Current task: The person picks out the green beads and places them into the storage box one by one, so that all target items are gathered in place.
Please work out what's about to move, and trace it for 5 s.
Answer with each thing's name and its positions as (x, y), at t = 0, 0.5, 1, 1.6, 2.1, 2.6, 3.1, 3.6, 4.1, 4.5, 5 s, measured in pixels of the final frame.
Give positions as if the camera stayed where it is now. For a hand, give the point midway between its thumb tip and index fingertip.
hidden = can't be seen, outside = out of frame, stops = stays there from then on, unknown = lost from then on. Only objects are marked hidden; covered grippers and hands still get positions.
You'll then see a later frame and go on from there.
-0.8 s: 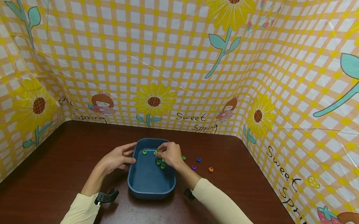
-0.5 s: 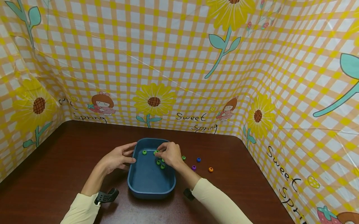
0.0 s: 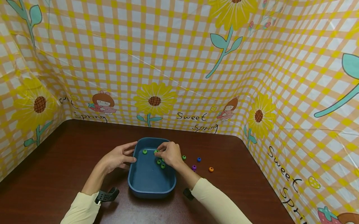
green bead: (156, 152) (157, 152) (156, 152) (151, 166) stops
right hand: (166, 151) (167, 151) (166, 152) (167, 151) (172, 147) (185, 148) (192, 153) stops

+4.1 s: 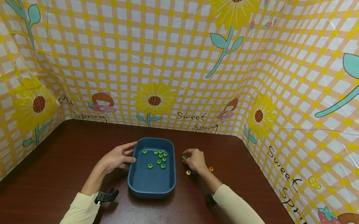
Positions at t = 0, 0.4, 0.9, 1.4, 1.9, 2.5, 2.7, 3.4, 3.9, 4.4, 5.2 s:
green bead: (184, 157) (184, 157) (184, 156) (182, 151) (176, 146) (167, 147) (164, 147) (159, 150) (157, 151) stops
right hand: (192, 156) (192, 156) (193, 155) (191, 150) (185, 146) (175, 146) (173, 147) (168, 149) (165, 150) stops

